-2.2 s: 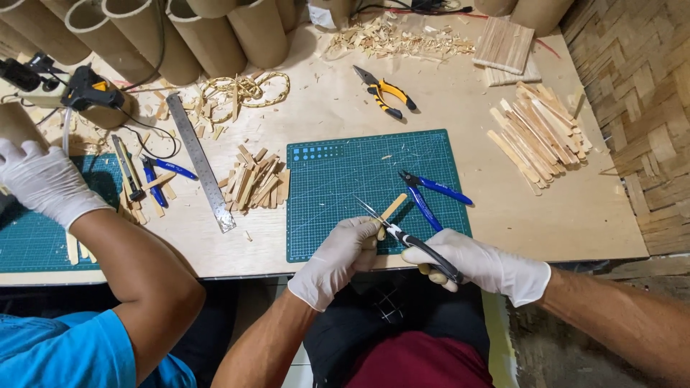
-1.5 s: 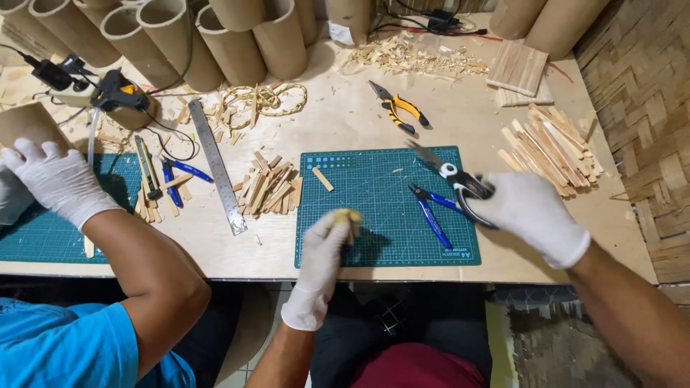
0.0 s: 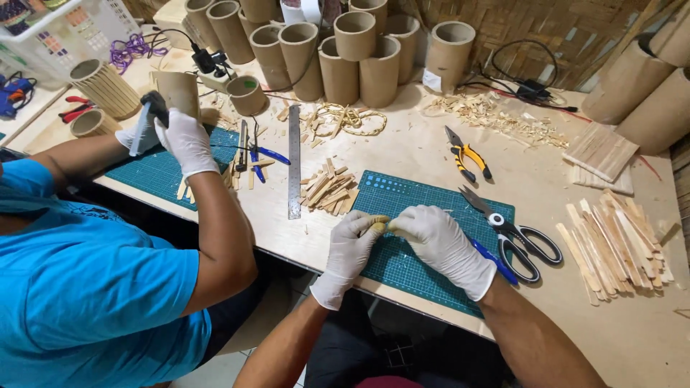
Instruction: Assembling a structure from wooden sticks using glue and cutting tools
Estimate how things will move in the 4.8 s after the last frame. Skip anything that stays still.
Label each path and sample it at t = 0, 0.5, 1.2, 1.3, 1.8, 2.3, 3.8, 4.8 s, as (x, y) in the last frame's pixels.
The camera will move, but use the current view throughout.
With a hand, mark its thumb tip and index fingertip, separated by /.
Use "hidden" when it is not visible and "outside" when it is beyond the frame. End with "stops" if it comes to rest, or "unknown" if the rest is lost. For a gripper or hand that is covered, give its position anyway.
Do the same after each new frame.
short wooden stick piece: (385, 224) (391, 218) (394, 214) (395, 214) (395, 214) (400, 213) (401, 218) (433, 202)
short wooden stick piece: (378, 223) (389, 220) (394, 219) (396, 219) (394, 220) (396, 219) (397, 221) (426, 205)
left hand: (386, 224)/(387, 217) (397, 224)/(394, 215) (400, 223)/(397, 214) (403, 225)/(400, 214) (395, 223)/(397, 212) (399, 223)/(395, 217) (397, 227)/(398, 217) (429, 213)/(439, 208)
right hand: (392, 226)/(389, 226) (404, 224)/(398, 217) (403, 216)/(399, 212) (402, 212)/(399, 208) (395, 225)/(396, 211) (395, 225)/(397, 208) (393, 225)/(396, 211) (426, 207)/(426, 199)

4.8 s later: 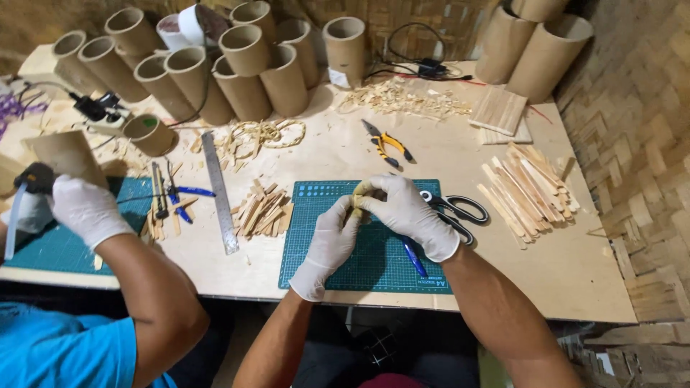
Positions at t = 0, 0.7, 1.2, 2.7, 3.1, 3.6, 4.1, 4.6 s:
left hand: (361, 210)/(368, 202) (357, 209)/(365, 205) (356, 205)/(366, 206) (354, 205)/(357, 193) (353, 206)/(353, 192) (357, 216)/(357, 203) (349, 214)/(350, 202) (353, 217)/(354, 207)
right hand: (355, 206)/(353, 198) (366, 188)/(362, 186) (387, 178)/(382, 171) (530, 162)/(528, 160) (517, 186)/(513, 182) (529, 185)/(524, 190) (528, 189)/(523, 188) (504, 164)/(513, 161)

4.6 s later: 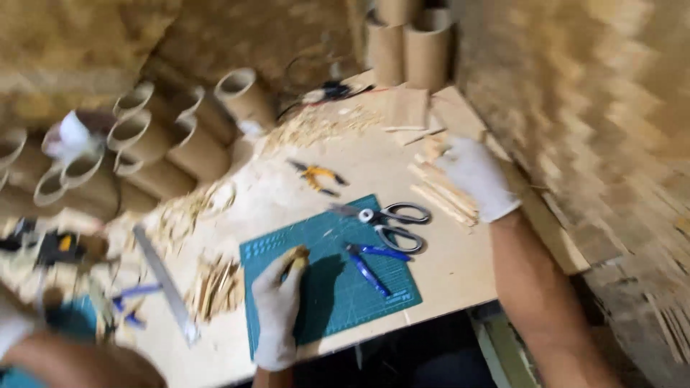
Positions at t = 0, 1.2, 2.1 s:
long wooden craft stick: (436, 151) (311, 235) (321, 225)
left hand: (302, 261)/(301, 249) (314, 253)/(307, 245) (203, 284)/(205, 293)
right hand: (423, 163)/(430, 156) (303, 256)/(294, 244) (310, 229)/(303, 214)

